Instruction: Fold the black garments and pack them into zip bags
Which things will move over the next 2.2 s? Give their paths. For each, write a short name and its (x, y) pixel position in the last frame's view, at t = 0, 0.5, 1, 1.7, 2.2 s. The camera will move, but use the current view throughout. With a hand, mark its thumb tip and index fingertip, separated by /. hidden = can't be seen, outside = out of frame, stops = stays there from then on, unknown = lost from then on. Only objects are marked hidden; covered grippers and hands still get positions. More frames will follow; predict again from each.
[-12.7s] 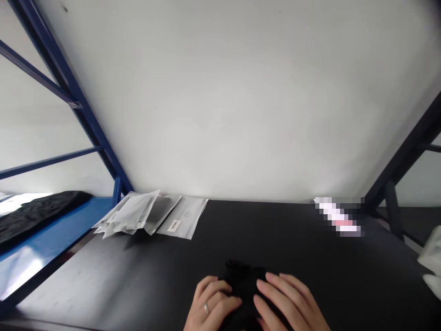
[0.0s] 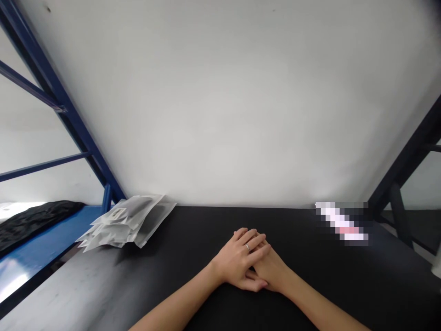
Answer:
left hand: (268, 289)/(270, 248) (268, 280)/(267, 241) (264, 268)/(267, 231) (266, 270)/(272, 236) (265, 267)/(272, 235)
right hand: (239, 272)/(228, 246) (240, 260)/(231, 245) (258, 235)/(248, 239) (247, 244)/(243, 243) (247, 242)/(244, 246)

